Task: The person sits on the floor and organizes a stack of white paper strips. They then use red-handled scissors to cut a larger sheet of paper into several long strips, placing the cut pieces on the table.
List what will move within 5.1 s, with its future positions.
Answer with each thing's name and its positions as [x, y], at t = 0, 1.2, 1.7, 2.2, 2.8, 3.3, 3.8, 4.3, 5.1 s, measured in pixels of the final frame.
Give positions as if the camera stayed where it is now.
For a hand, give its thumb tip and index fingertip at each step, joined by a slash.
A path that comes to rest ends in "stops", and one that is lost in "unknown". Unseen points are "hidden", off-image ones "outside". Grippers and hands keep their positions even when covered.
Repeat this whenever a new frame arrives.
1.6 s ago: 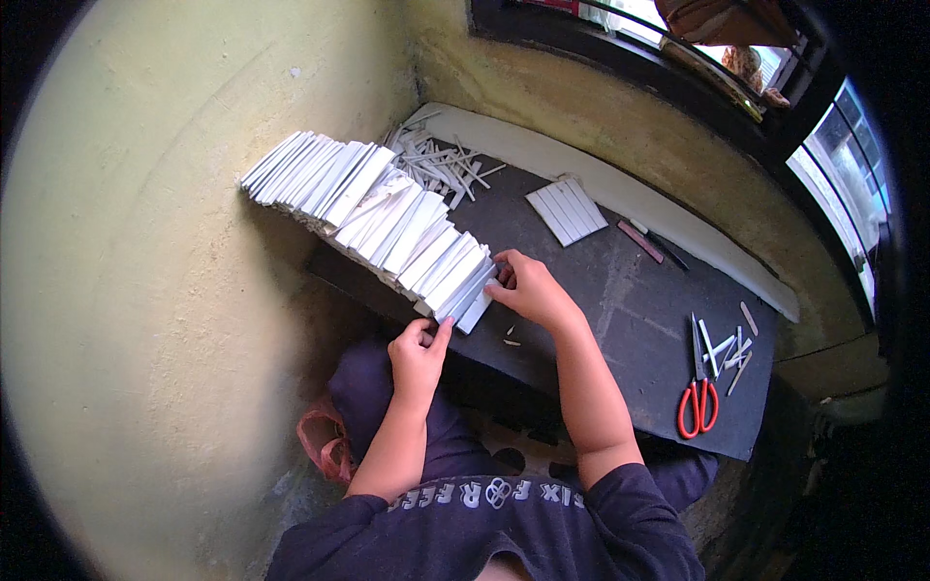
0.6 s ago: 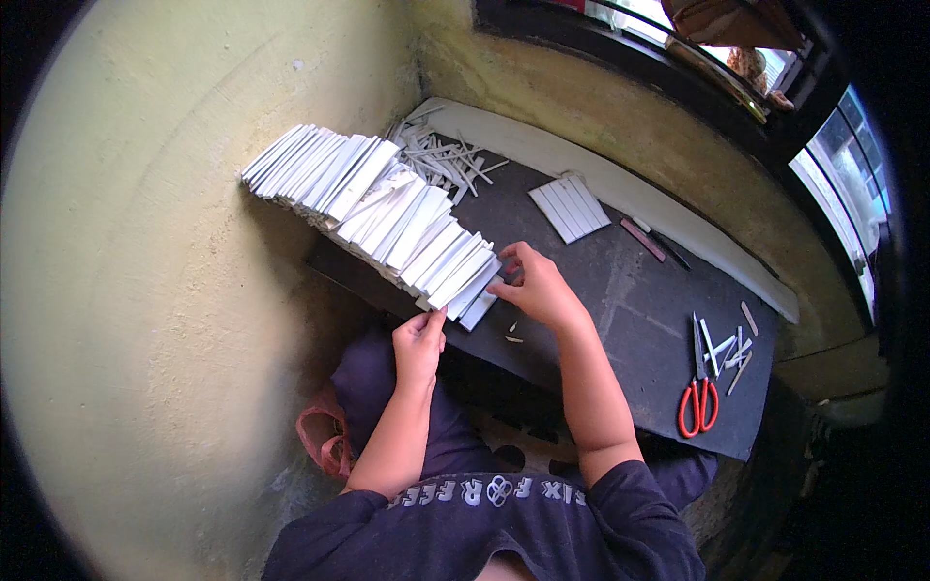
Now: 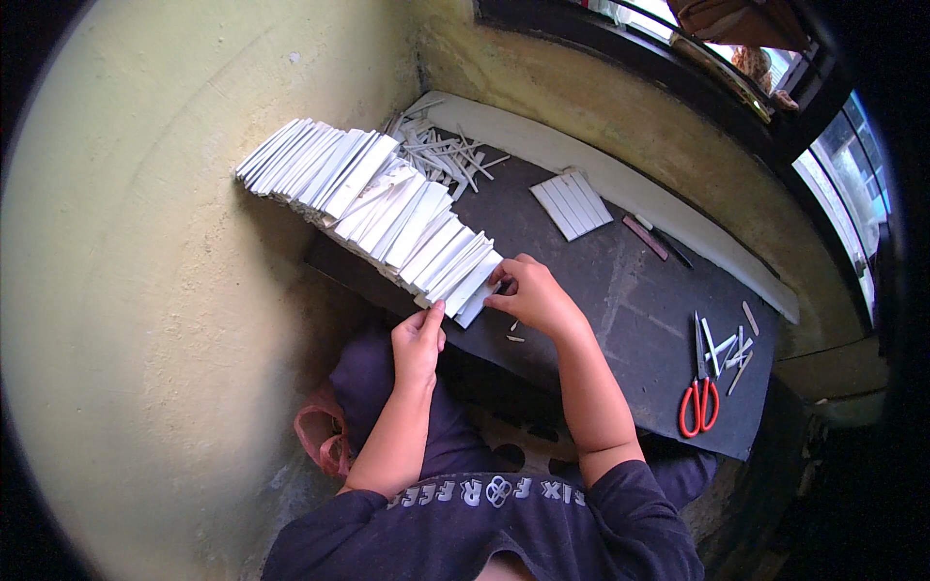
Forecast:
left hand: [442, 303]/[449, 316] [444, 305]/[448, 319] [439, 318]/[431, 317] [452, 320]/[432, 310] [447, 312]/[429, 299] [445, 315]/[440, 302] [455, 314]/[436, 299] [455, 320]/[441, 306] [454, 313]/[431, 300]
right hand: [490, 302]/[497, 283] [488, 292]/[494, 244] [490, 289]/[497, 252] [489, 283]/[495, 253] [486, 251]/[484, 235] [499, 261]/[489, 247] [492, 261]/[485, 246] [494, 252]/[490, 239] [489, 268]/[481, 247]

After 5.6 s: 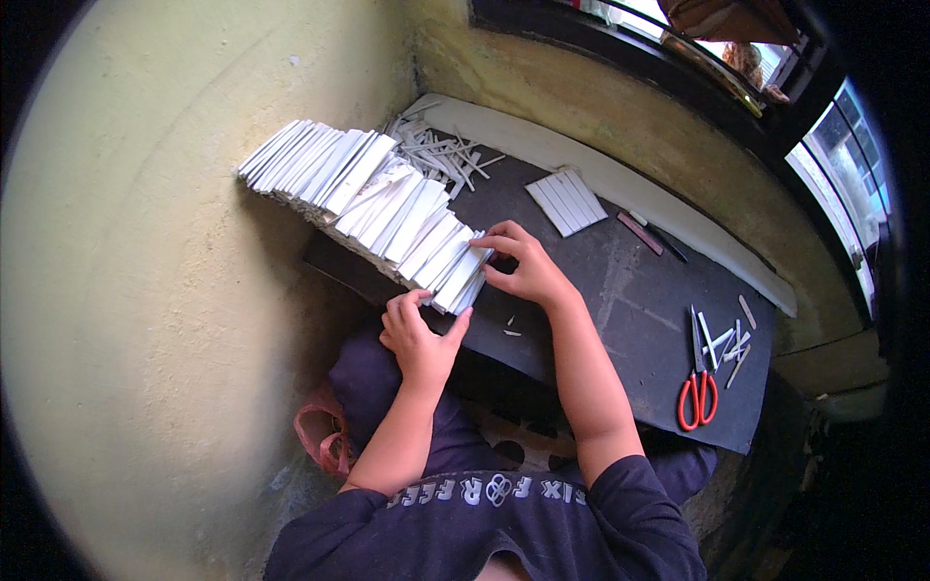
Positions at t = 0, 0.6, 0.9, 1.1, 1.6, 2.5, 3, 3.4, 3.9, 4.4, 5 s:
red-handled scissors: [697, 372] [697, 372] [697, 372] [697, 372] [697, 372] [697, 372] [697, 372] [698, 371] [686, 378] [712, 382] [712, 385]
lined white paper sheet: [565, 200] [565, 200] [565, 200] [565, 200] [558, 207] [560, 246] [581, 253] [632, 309] [664, 358] [677, 372] [681, 365]
left hand: [462, 314]/[426, 295] [457, 313]/[418, 286] [469, 319]/[440, 296] [486, 320]/[484, 313] [539, 340]/[545, 330] [561, 290]/[549, 269] [575, 296]/[548, 225] [601, 356]/[602, 267] [625, 411]/[629, 314] [623, 417]/[662, 351] [639, 395]/[645, 377]
right hand: [487, 269]/[475, 244] [489, 268]/[475, 245] [491, 271]/[479, 236] [509, 249]/[508, 213] [556, 242]/[589, 205] [581, 257]/[592, 243] [633, 323]/[633, 319] [697, 390]/[707, 381] [683, 406]/[697, 378] [692, 409]/[696, 367] [687, 390]/[704, 364]

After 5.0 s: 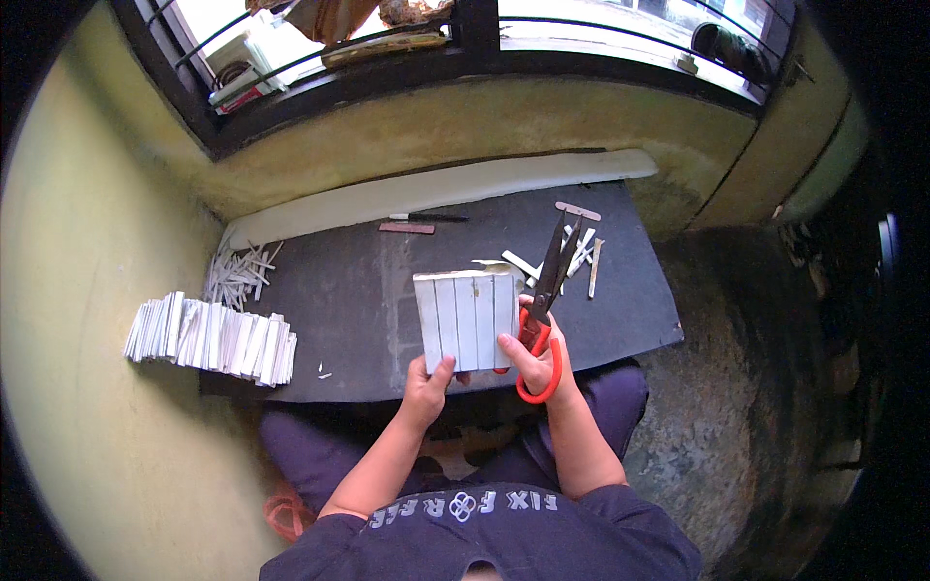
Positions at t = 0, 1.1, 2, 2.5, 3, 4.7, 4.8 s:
red-handled scissors: [539, 314] [497, 340] [507, 347] [499, 343] [497, 340] [484, 328] [485, 328]
lined white paper sheet: [466, 321] [403, 270] [424, 280] [417, 277] [414, 274] [397, 271] [398, 273]
left hand: [456, 370]/[462, 349] [436, 298]/[427, 278] [459, 308]/[451, 288] [451, 306]/[444, 287] [448, 301]/[442, 283] [419, 291]/[415, 275] [416, 292]/[414, 278]
right hand: [500, 338]/[514, 301] [489, 375]/[492, 342] [498, 373]/[489, 343] [491, 368]/[488, 346] [482, 369]/[488, 346] [460, 357]/[494, 349] [461, 358]/[494, 350]

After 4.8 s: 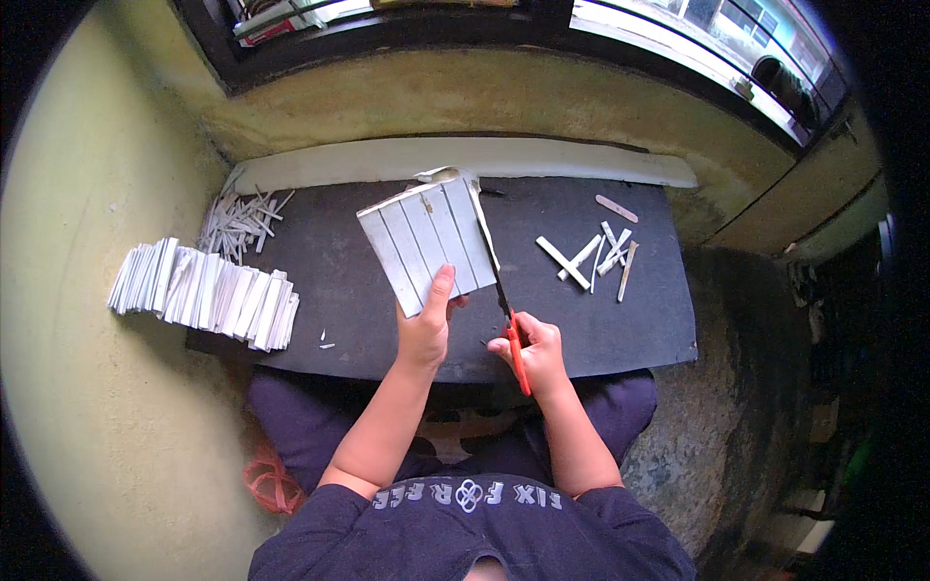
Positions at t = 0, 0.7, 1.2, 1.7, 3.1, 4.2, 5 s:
red-handled scissors: [510, 317] [534, 336] [526, 334] [521, 326] [527, 326] [523, 327] [532, 340]
lined white paper sheet: [430, 245] [470, 288] [466, 285] [457, 280] [471, 298] [438, 241] [451, 253]
left hand: [445, 269]/[443, 252] [489, 319]/[492, 299] [482, 316]/[485, 298] [476, 308]/[479, 292] [484, 327]/[483, 304] [447, 285]/[436, 259] [449, 300]/[441, 279]
right hand: [480, 346]/[515, 341] [515, 359]/[514, 342] [506, 351]/[515, 351] [497, 343]/[518, 349] [513, 333]/[514, 349] [517, 342]/[509, 352] [528, 363]/[513, 347]

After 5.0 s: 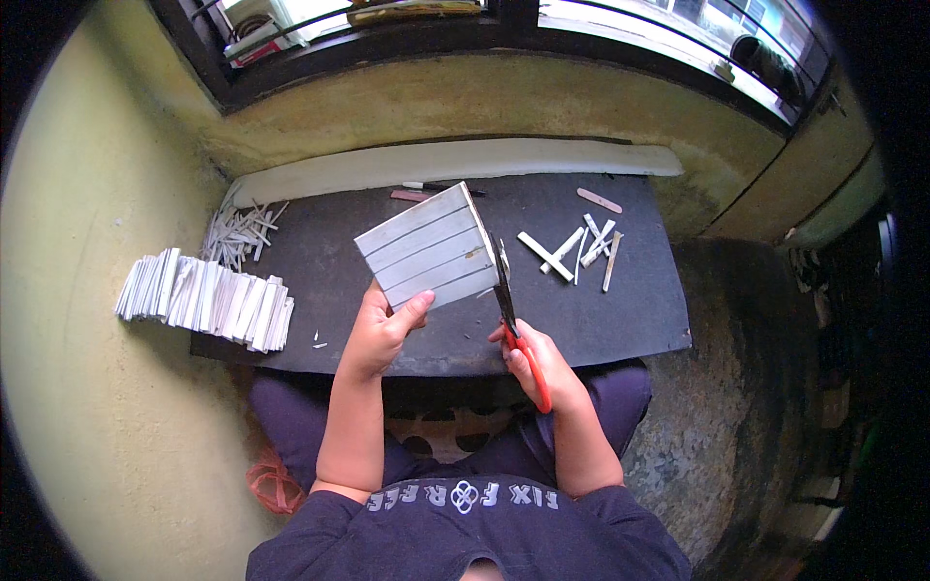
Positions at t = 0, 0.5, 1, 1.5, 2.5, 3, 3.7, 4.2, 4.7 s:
lined white paper sheet: [429, 250] [427, 250] [422, 249] [422, 252] [415, 255] [436, 276] [436, 279] [431, 280] [428, 281]
left hand: [428, 294]/[421, 275] [426, 293]/[421, 275] [422, 291]/[415, 273] [420, 291]/[415, 272] [439, 275]/[442, 264] [461, 297]/[460, 279] [461, 301]/[463, 286] [459, 298]/[467, 286] [453, 299]/[459, 286]
right hand: [507, 352]/[497, 340] [498, 350]/[498, 343] [489, 347]/[501, 350] [490, 342]/[503, 355] [477, 353]/[502, 353] [487, 352]/[499, 352] [485, 350]/[505, 358] [482, 349]/[503, 358] [478, 346]/[500, 360]

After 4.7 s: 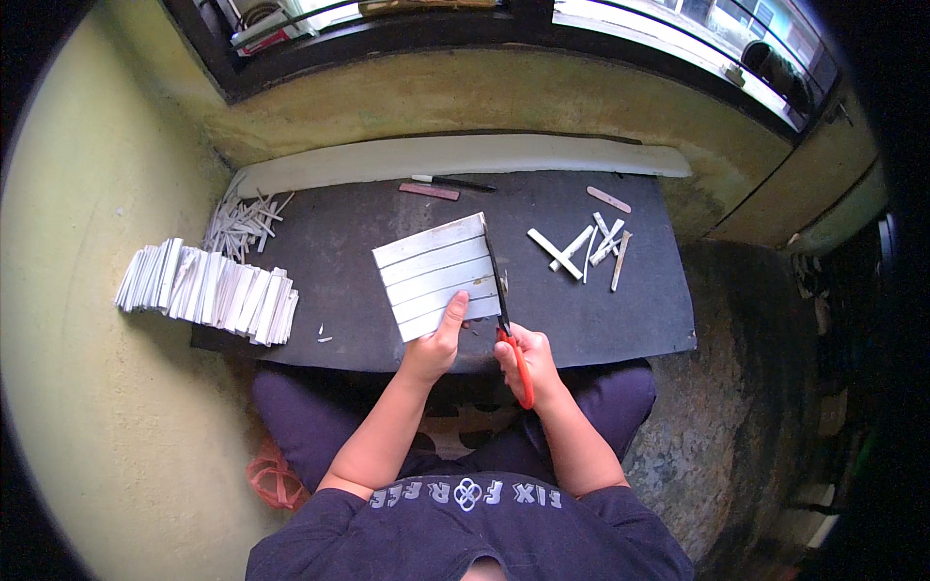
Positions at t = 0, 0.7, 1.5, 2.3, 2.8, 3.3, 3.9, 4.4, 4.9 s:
red-handled scissors: [506, 328] [519, 324] [523, 324] [576, 314] [584, 306] [542, 318] [530, 330] [532, 329] [520, 334]
lined white paper sheet: [437, 276] [460, 289] [465, 291] [524, 265] [521, 244] [461, 215] [488, 228] [489, 231] [471, 239]
left hand: [463, 296]/[469, 282] [480, 310]/[486, 301] [487, 312]/[490, 302] [535, 288]/[539, 279] [501, 277]/[494, 250] [432, 254]/[431, 237] [466, 265]/[465, 250] [470, 269]/[467, 252] [451, 278]/[450, 266]
right hand: [486, 343]/[507, 358] [513, 334]/[500, 347] [513, 326]/[499, 340] [580, 317]/[552, 338] [574, 317]/[551, 319] [534, 355]/[526, 330] [522, 356]/[508, 333] [519, 353]/[511, 333] [503, 362]/[508, 349]

